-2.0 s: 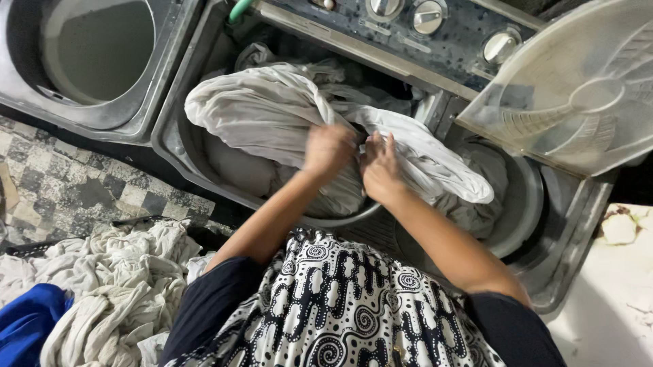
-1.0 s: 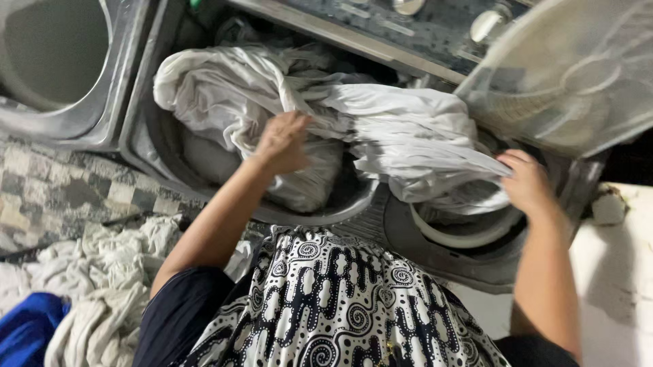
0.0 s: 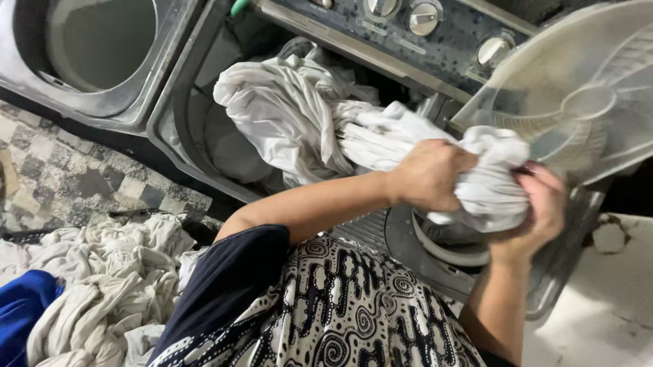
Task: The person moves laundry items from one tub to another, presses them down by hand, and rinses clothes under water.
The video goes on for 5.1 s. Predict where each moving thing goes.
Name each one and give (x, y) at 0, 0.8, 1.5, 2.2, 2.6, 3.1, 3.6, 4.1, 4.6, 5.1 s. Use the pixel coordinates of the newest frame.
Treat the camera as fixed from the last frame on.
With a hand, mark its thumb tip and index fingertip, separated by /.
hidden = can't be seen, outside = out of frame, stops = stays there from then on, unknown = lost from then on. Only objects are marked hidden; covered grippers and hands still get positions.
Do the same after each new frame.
wet white cloth: (449, 163) (442, 163) (408, 171) (419, 171) (419, 171) (419, 177) (436, 152) (412, 160) (433, 162) (438, 150)
tangled white laundry bundle: (281, 112) (304, 105) (307, 106) (307, 91) (323, 90) (323, 83) stops
left hand: (459, 204)/(456, 176) (335, 137)/(331, 98) (318, 123)/(314, 81) (237, 15)/(225, 26) (366, 146)/(373, 106) (355, 174)/(357, 167) (528, 207)/(542, 175) (372, 127)/(367, 151) (368, 137)/(365, 151) (478, 163)/(483, 169)
right hand: (496, 184)/(521, 180) (385, 146)/(397, 113) (421, 164)/(414, 165) (480, 184)/(460, 168) (449, 183)/(459, 144) (365, 147)/(367, 140) (559, 164)/(569, 159) (438, 142)/(447, 119) (376, 132)/(380, 129) (495, 155)/(502, 159)

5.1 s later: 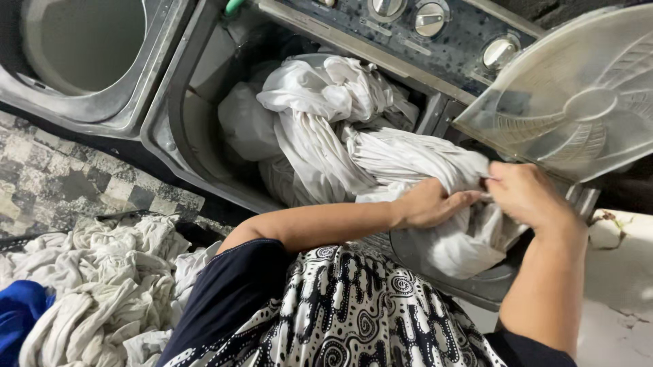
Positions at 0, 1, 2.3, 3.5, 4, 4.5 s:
wet white cloth: (434, 178) (446, 180) (428, 181) (455, 163) (412, 159) (456, 155)
tangled white laundry bundle: (316, 107) (320, 113) (288, 111) (301, 91) (286, 107) (307, 88)
left hand: (475, 197)/(480, 198) (280, 157)/(275, 152) (272, 95)/(234, 62) (421, 156)/(418, 124) (322, 148)/(325, 128) (390, 158)/(394, 146)
right hand: (490, 181)/(497, 184) (367, 154)/(376, 133) (454, 177)/(469, 172) (494, 173)/(512, 159) (414, 163)/(436, 125) (381, 158)/(385, 140)

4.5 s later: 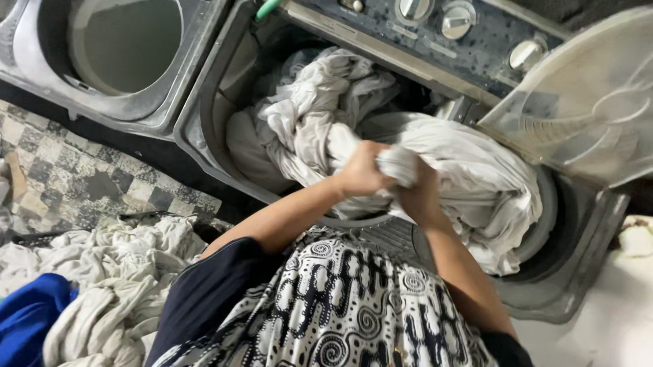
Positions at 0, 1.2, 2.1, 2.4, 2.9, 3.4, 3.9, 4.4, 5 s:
wet white cloth: (464, 178) (443, 167) (461, 157) (466, 153) (475, 156) (484, 162) (481, 165) (477, 170) (487, 149)
tangled white laundry bundle: (311, 112) (360, 99) (355, 98) (355, 98) (355, 98) (335, 118) (332, 124) (341, 134) (344, 129)
left hand: (396, 178)/(402, 165) (277, 98)/(278, 89) (353, 145)/(363, 128) (392, 132)/(395, 135) (497, 217)/(491, 184) (373, 94)/(359, 67) (300, 117)/(304, 122) (331, 77)/(343, 71) (633, 234)/(643, 191)
right hand: (388, 175)/(393, 157) (433, 204)/(467, 153) (317, 147)/(327, 112) (393, 197)/(450, 127) (495, 192)/(534, 188) (392, 154)/(407, 126) (399, 172)/(395, 172) (553, 202)/(555, 181) (607, 208)/(613, 177)

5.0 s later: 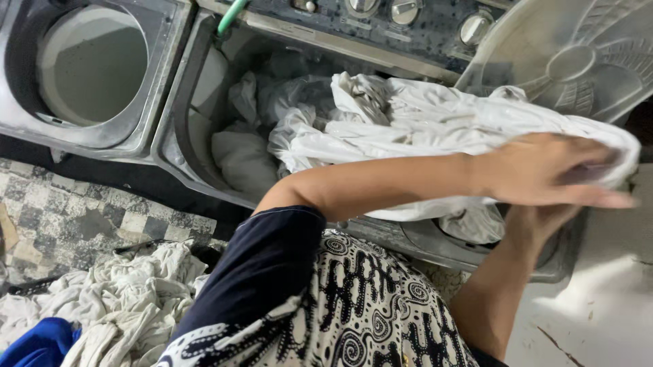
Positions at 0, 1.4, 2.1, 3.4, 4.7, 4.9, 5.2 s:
wet white cloth: (459, 133) (449, 130) (438, 143) (474, 170) (450, 173) (449, 177) (443, 177)
tangled white laundry bundle: (311, 127) (272, 105) (273, 117) (281, 119) (288, 115) stops
left hand: (600, 201)/(608, 156) (249, 97)/(194, 85) (340, 153)/(344, 139) (312, 159)/(310, 130) (397, 173)/(393, 156) (422, 177)/(418, 146) (366, 117)/(364, 120)
right hand: (578, 178)/(584, 147) (407, 154)/(439, 108) (496, 143)/(522, 149) (382, 165)/(383, 166) (497, 182)/(472, 163) (484, 190)/(473, 167) (458, 192)/(467, 157)

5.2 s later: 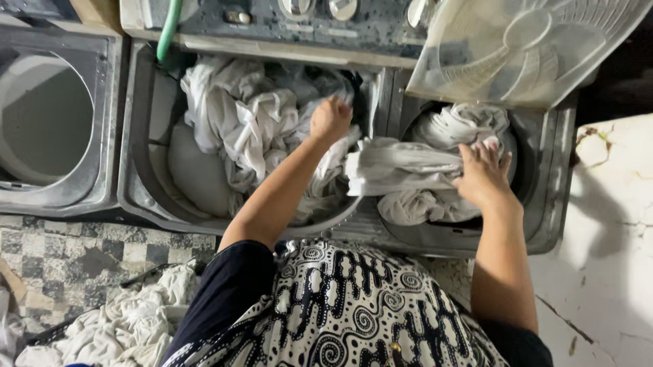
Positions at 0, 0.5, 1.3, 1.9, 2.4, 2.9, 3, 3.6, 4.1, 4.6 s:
wet white cloth: (439, 165) (464, 172) (486, 179) (471, 176) (429, 177) (454, 165) (448, 162) (458, 168) (463, 160) (471, 162)
tangled white laundry bundle: (265, 127) (286, 126) (304, 142) (297, 145) (291, 141) (297, 132) (291, 131) (290, 144) (294, 145) (298, 156)
left hand: (350, 113)/(348, 115) (349, 149)/(346, 133) (271, 126)/(262, 103) (337, 141)/(332, 144) (238, 96)/(240, 111) (231, 106)/(230, 114) (235, 109)/(216, 99) (307, 132)/(306, 124) (296, 117)/(291, 103) (391, 154)/(386, 133)
right hand: (456, 181)/(460, 143) (357, 175)/(362, 156) (398, 181)/(400, 187) (399, 182)/(399, 186) (449, 176)/(444, 182) (499, 166)/(496, 139) (485, 170)/(487, 131) (369, 158)/(369, 160) (521, 154)/(511, 134) (490, 198)/(545, 130)

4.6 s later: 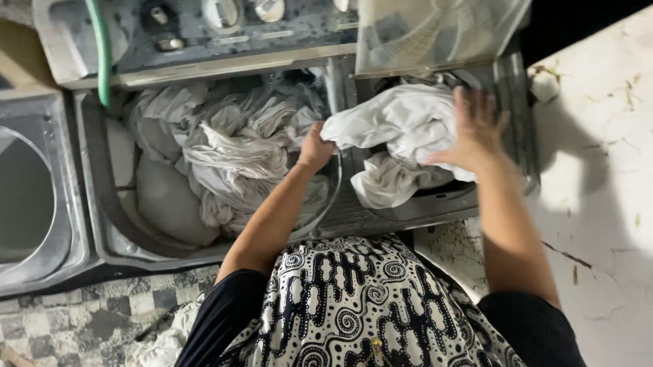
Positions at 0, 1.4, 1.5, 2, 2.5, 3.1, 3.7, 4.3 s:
wet white cloth: (408, 133) (400, 119) (401, 117) (401, 118) (400, 121) (407, 100) (406, 113) (398, 125)
left hand: (336, 139)/(327, 119) (399, 152)/(397, 145) (403, 155)/(400, 148) (391, 113)/(387, 95) (421, 137)/(401, 144) (418, 157)/(404, 160) (396, 92)/(378, 81) (383, 132)/(384, 113)
right hand: (428, 164)/(464, 89) (421, 115)/(423, 88) (419, 117)/(415, 93) (406, 92)/(415, 92) (412, 98)/(408, 115) (428, 77)/(448, 62) (409, 131)/(420, 108) (417, 138)/(420, 131)

